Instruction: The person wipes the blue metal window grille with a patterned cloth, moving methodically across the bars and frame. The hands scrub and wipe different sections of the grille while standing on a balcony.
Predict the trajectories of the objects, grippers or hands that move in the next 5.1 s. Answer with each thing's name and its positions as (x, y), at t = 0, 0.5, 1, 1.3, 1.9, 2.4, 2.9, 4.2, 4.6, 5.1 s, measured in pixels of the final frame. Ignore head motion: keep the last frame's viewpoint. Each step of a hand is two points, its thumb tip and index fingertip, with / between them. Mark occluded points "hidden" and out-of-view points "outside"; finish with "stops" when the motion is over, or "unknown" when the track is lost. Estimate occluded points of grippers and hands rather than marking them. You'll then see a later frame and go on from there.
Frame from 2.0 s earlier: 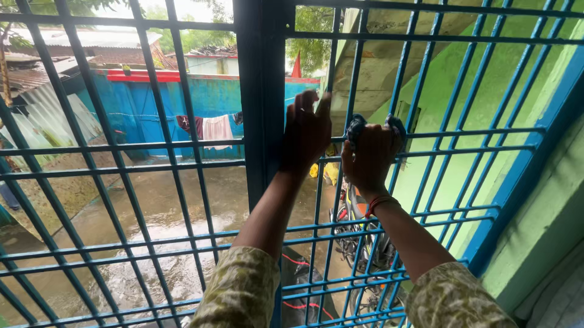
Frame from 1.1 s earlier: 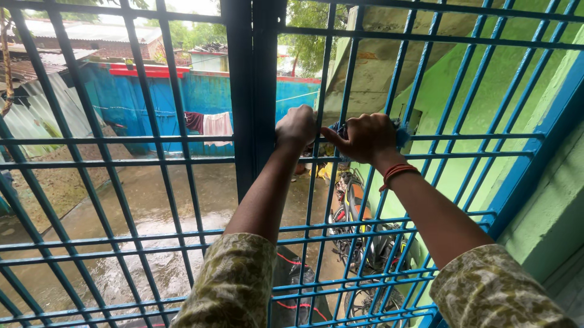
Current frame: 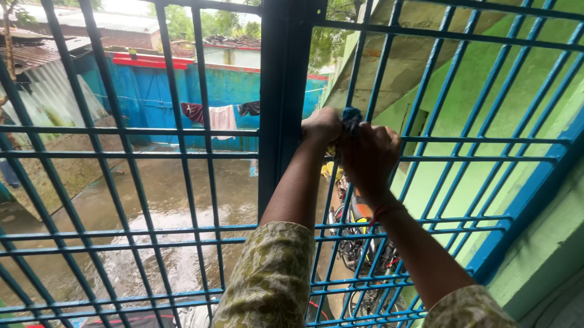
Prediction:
blue checkered cloth: (352, 120) (352, 121) (348, 134) (344, 133) (347, 132) (347, 134) (350, 154) (379, 147) (338, 157) hidden
left hand: (338, 128)/(333, 127) (339, 128)/(332, 128) (336, 133)/(329, 128) (335, 137)/(328, 129) (333, 137)/(324, 128) (337, 134)/(328, 126) (334, 127)/(327, 132) (334, 123)/(327, 128) (340, 124)/(331, 129) (339, 113)/(331, 126)
right hand: (341, 132)/(352, 136) (348, 120)/(355, 138) (344, 154)/(351, 140) (351, 141)/(356, 138) (348, 141)/(353, 139) (347, 150)/(352, 130) (346, 167)/(350, 145) (358, 150)/(362, 146) (308, 170)/(344, 149) (293, 162)/(310, 157)

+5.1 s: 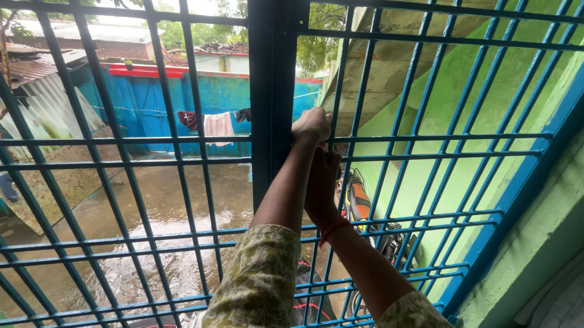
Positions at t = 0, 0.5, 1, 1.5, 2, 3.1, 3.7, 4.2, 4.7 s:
blue checkered cloth: hidden hidden hidden (353, 150) (364, 164) (368, 149) (373, 146) (371, 141) (375, 151)
left hand: (332, 113)/(324, 126) (327, 115)/(320, 126) (323, 110)/(321, 124) (333, 102)/(327, 114) (335, 116)/(327, 114) (339, 117)/(330, 123) (343, 117)/(332, 114) (340, 117)/(331, 121) (341, 116)/(332, 122)
right hand: (287, 163)/(304, 157) (294, 153)/(303, 152) (295, 180)/(302, 172) (350, 160)/(367, 142) (365, 167)/(372, 151) (367, 158)/(373, 158) (363, 143)/(363, 143) (354, 149)/(363, 149) (372, 149)/(371, 145)

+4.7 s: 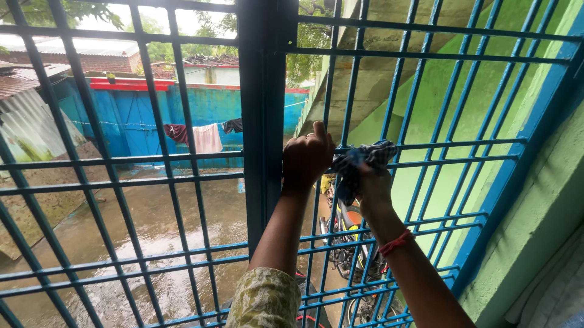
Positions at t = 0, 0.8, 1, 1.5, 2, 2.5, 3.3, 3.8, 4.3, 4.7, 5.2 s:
blue checkered cloth: (361, 163) (340, 150) (332, 140) (342, 158) (339, 154) (350, 145) (382, 132) (341, 151) (343, 145) (350, 156) (336, 150)
left hand: (327, 131)/(319, 137) (327, 132)/(321, 122) (325, 131)/(319, 121) (334, 139)/(319, 124) (333, 137)/(321, 122) (336, 138)/(320, 126) (336, 146)/(314, 128) (331, 138)/(314, 121) (332, 140)/(313, 124) (328, 142)/(313, 123) (325, 137)/(313, 121)
right hand: (358, 162)/(357, 158) (331, 169)/(332, 157) (326, 158)/(333, 152) (323, 169)/(329, 149) (323, 165)/(330, 146) (328, 161)/(332, 151) (365, 141)/(364, 125) (339, 163)/(348, 144) (331, 158)/(342, 150) (355, 162)/(355, 144) (336, 164)/(351, 145)

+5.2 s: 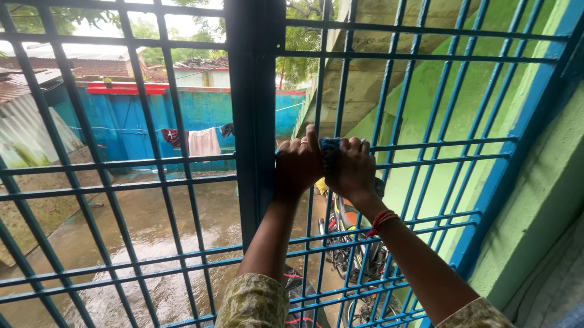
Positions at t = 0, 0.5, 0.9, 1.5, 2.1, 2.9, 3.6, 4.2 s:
blue checkered cloth: (331, 153) (336, 156) (380, 120) (358, 126) (358, 129) (364, 140) (362, 137) (368, 146)
left hand: (319, 141)/(308, 125) (319, 150)/(319, 120) (325, 147)/(320, 145) (324, 146)/(317, 148) (324, 146)/(317, 148) (324, 148)/(316, 149) (323, 148)/(315, 152) (322, 149)/(319, 146)
right hand: (331, 167)/(345, 147) (342, 168)/(345, 143) (356, 128)/(369, 131) (359, 141)/(377, 126) (363, 141)/(378, 128) (376, 145)/(381, 134) (373, 147)/(381, 131) (369, 148)/(377, 138)

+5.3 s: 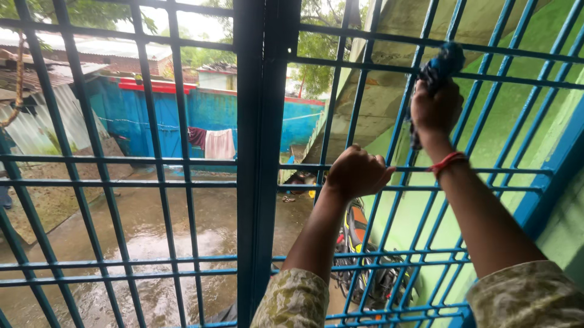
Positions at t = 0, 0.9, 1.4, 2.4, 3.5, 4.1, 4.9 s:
blue checkered cloth: (439, 73) (426, 133) (433, 97) (421, 120) (415, 141) (420, 120) (429, 101)
right hand: (424, 82)/(427, 87) (433, 116)/(416, 122) (435, 87)/(436, 91) (441, 80)/(417, 90) (423, 127)/(428, 121) (422, 104)/(424, 108) (428, 88)/(428, 95)

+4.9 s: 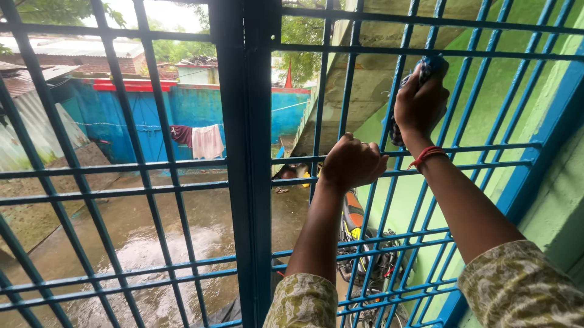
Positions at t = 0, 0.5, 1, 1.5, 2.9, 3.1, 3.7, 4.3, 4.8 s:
blue checkered cloth: (420, 82) (414, 91) (417, 76) (416, 95) (417, 85) (411, 104) (413, 99) (414, 91) (416, 81)
right hand: (418, 68)/(418, 76) (405, 89)/(415, 90) (413, 68)/(419, 69) (409, 92)/(415, 93) (415, 74)/(424, 74) (408, 94)/(411, 97) (404, 93)/(417, 95) (404, 84)/(413, 89) (407, 72)/(415, 81)

